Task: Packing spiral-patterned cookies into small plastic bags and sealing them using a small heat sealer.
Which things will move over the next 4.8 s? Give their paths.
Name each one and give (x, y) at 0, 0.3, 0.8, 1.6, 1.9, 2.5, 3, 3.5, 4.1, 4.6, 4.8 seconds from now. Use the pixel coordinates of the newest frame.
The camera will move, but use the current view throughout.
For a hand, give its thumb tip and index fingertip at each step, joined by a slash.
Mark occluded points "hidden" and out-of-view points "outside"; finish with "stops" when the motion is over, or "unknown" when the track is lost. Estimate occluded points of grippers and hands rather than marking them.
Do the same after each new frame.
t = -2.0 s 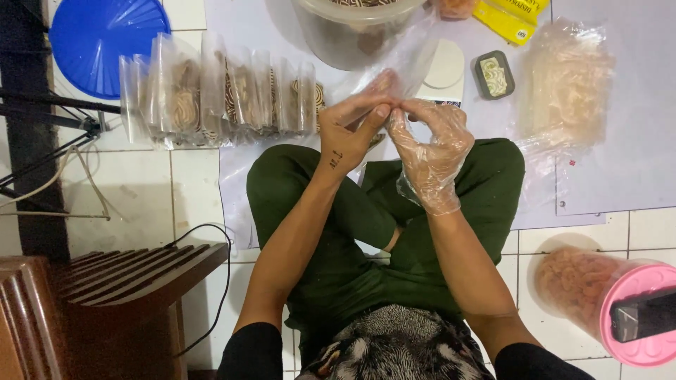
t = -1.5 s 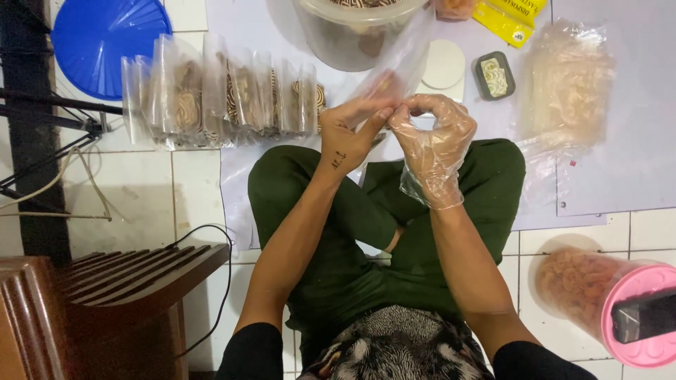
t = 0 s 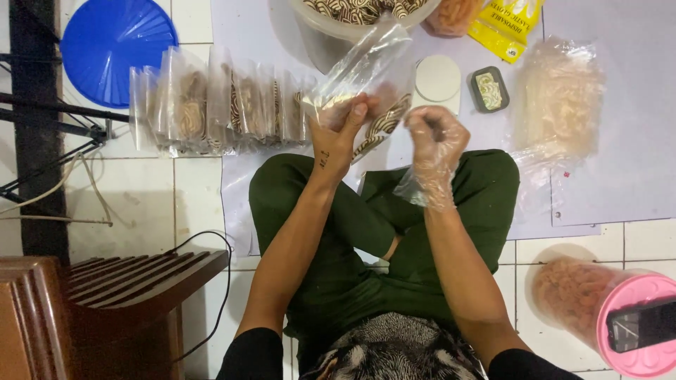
clear plastic bag of spiral cookies: (370, 95) (387, 110) (404, 88) (424, 86) (426, 99) (409, 135) (440, 185) (465, 279) (425, 265) (432, 216) (416, 200)
left hand: (367, 106)/(367, 97) (373, 109)/(374, 99) (366, 111)/(372, 125) (387, 128)/(390, 131) (202, 98)/(219, 108) (228, 201)/(222, 195) (292, 248)/(262, 219) (449, 316)/(445, 281) (392, 264)/(392, 237) (409, 216)/(415, 215) (391, 194)/(395, 168)
right hand: (409, 114)/(410, 118) (422, 108)/(401, 85) (419, 92)/(408, 90) (460, 81)/(447, 76) (449, 99)/(436, 93) (431, 140)/(422, 132) (467, 191)/(455, 178) (491, 281)/(476, 254) (457, 266)/(441, 251) (475, 199)/(460, 187) (451, 178)/(445, 171)

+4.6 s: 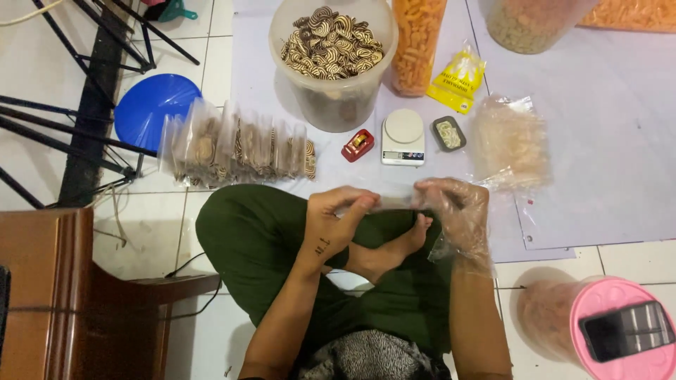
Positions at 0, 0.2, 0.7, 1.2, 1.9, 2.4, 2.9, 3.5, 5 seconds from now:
clear plastic bag of spiral cookies: (395, 202) (385, 195) (375, 151) (372, 134) (361, 137) (369, 128) (371, 111) (370, 119) (380, 118)
left hand: (375, 198)/(379, 197) (365, 187)/(367, 169) (347, 143)/(350, 136) (340, 115)/(343, 103) (319, 122)/(324, 114) (334, 114)/(340, 109) (338, 99)/(341, 83) (335, 109)/(336, 97) (338, 106)/(346, 89)
right hand: (427, 190)/(418, 184) (411, 178)/(407, 174) (400, 141)/(397, 134) (414, 120)/(416, 106) (410, 121)/(411, 111) (417, 124)/(420, 108) (415, 99)/(418, 90) (414, 112)/(421, 93) (429, 118)/(430, 99)

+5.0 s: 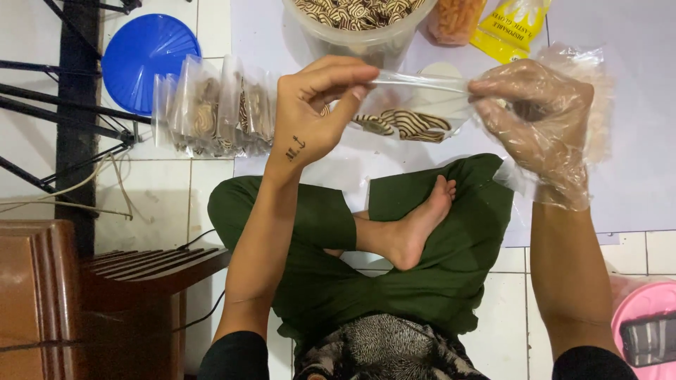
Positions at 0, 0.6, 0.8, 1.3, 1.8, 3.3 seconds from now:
clear plastic bag of spiral cookies: (414, 111) (419, 112) (421, 109) (421, 105) (420, 108) (400, 127)
left hand: (362, 96)/(374, 75) (375, 83)/(380, 67) (363, 89)/(380, 82) (375, 79)/(381, 68) (365, 99)/(379, 78) (385, 106)/(389, 67)
right hand: (476, 109)/(480, 85) (491, 101)/(493, 87) (490, 105)/(489, 93) (480, 97)/(488, 88) (474, 126)/(487, 100) (425, 115)/(425, 105)

